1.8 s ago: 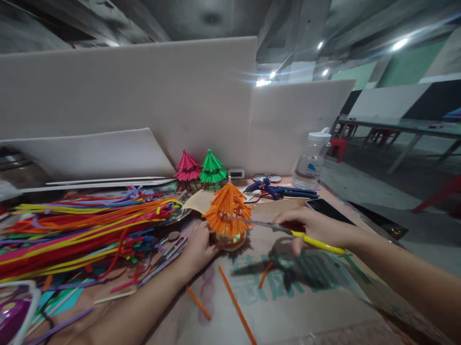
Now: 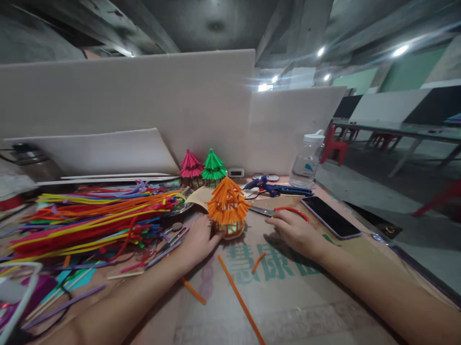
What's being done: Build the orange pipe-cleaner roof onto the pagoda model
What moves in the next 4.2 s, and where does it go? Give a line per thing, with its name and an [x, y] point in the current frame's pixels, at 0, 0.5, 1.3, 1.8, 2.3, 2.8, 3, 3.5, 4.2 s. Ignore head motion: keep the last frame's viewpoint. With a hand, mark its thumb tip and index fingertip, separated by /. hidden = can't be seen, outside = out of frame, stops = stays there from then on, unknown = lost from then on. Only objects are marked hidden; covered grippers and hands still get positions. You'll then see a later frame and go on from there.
orange pipe-cleaner pagoda model: [228, 208] [230, 213] [225, 195] [225, 195] [230, 206] stops
long orange pipe cleaner: [241, 300] [233, 263] [249, 203] [249, 188] [250, 176] [249, 178] stops
left hand: [222, 231]/[220, 227] [222, 235]/[222, 224] [242, 216]/[240, 211] [228, 165]/[231, 162] [230, 181]/[227, 182] stops
right hand: [276, 226]/[264, 224] [239, 270]/[238, 272] [254, 207]/[252, 211] [245, 184]/[242, 187] [257, 181]/[254, 184] stops

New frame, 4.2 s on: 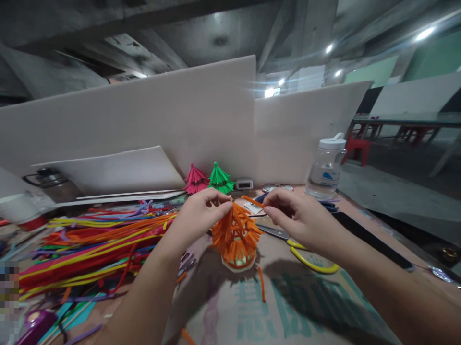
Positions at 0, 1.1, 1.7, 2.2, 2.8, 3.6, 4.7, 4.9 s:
long orange pipe cleaner: [256, 203] [257, 203] [256, 203] [257, 204] [253, 207] [285, 269] [290, 283] [283, 284]
left hand: [233, 202]/[232, 204] [232, 204]/[233, 205] [233, 203]/[234, 204] [233, 203]/[233, 204] [235, 204]/[232, 205] [240, 207]/[238, 212] [238, 200]/[236, 204] [237, 201]/[236, 205]
right hand: [264, 207]/[263, 212] [266, 207]/[263, 213] [265, 208]/[263, 213] [264, 207]/[265, 213] [260, 212]/[263, 220] [249, 225]/[252, 234] [250, 229]/[257, 238] [249, 229]/[255, 238]

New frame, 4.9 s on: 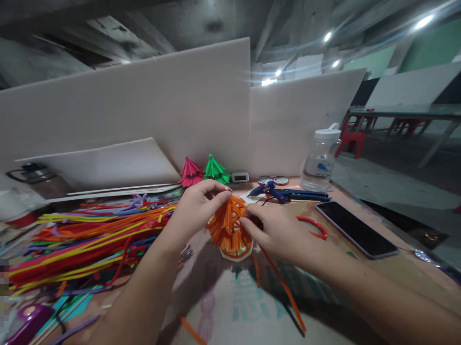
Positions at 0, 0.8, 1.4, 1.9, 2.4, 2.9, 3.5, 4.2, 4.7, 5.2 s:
long orange pipe cleaner: [276, 270] [283, 275] [276, 266] [288, 265] [282, 272] [285, 264] [271, 270] [281, 267] [274, 277] [272, 275]
right hand: [243, 219]/[249, 228] [245, 222]/[254, 233] [244, 219]/[249, 227] [252, 211]/[259, 222] [248, 219]/[253, 227] [252, 211]/[258, 220] [244, 224]/[251, 233] [249, 217]/[256, 227] [245, 223]/[249, 232] [244, 222]/[249, 231]

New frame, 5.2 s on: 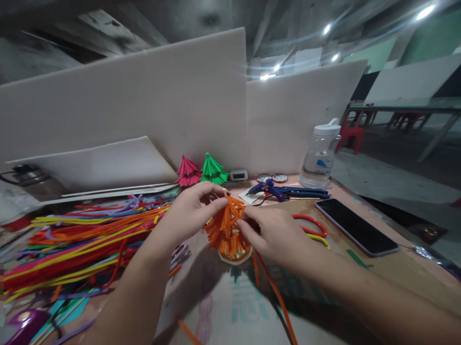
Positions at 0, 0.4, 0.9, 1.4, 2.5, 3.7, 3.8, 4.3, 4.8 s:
long orange pipe cleaner: [270, 278] [269, 282] [266, 286] [262, 282] [214, 191] stops
blue hot glue gun: [264, 188] [264, 188] [264, 188] [264, 188] [263, 189] [273, 227] stops
left hand: [229, 199]/[230, 197] [229, 201]/[231, 200] [226, 201]/[229, 200] [224, 194]/[220, 195] [227, 194]/[227, 197] stops
right hand: [242, 222]/[247, 232] [239, 223]/[245, 233] [237, 227]/[241, 235] [237, 224]/[243, 235] [263, 194]/[264, 189] [261, 245]/[268, 240] [261, 243]/[266, 235] [259, 247]/[265, 234] [259, 247]/[267, 235]

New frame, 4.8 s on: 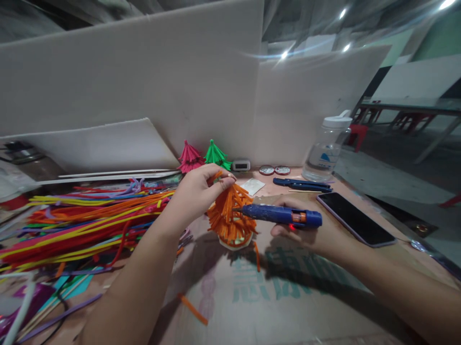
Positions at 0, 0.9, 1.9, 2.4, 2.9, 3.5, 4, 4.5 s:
orange pipe-cleaner pagoda model: [232, 216] [233, 216] [234, 216] [234, 215] [235, 217] [238, 217] [241, 217] [244, 216]
blue hot glue gun: [280, 215] [278, 216] [277, 219] [279, 216] [281, 217] [283, 216] [287, 212] [290, 209]
right hand: [266, 232]/[273, 221] [263, 231]/[277, 225] [262, 237]/[273, 226] [267, 229]/[276, 225] [266, 233]/[271, 217] [268, 233]/[270, 215] [269, 229]/[273, 212] [271, 227]/[273, 209]

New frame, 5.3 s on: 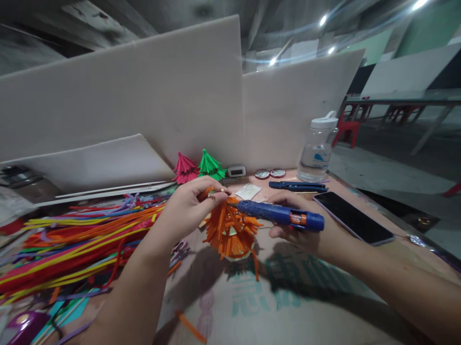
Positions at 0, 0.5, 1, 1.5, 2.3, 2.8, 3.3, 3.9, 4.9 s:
orange pipe-cleaner pagoda model: [232, 228] [232, 228] [228, 228] [228, 229] [225, 229] [221, 234] [221, 234] [221, 234] [241, 218]
long orange pipe cleaner: [209, 191] [210, 189] [210, 188] [210, 189] [208, 189] [168, 219] [184, 242] [245, 247] [286, 262]
blue hot glue gun: [278, 214] [280, 214] [273, 224] [273, 226] [277, 221] [264, 175] [261, 178] [255, 184] [255, 184]
left hand: [226, 193]/[226, 199] [227, 193]/[227, 198] [225, 192]/[227, 197] [226, 192]/[228, 196] [225, 192]/[226, 197] [166, 156]/[174, 175] [171, 161]/[187, 191] [209, 176]/[234, 192] [224, 186]/[223, 188]
right hand: [264, 233]/[266, 213] [264, 234]/[267, 213] [261, 246]/[262, 221] [263, 246]/[264, 223] [264, 240]/[264, 221] [259, 183]/[264, 178] unknown

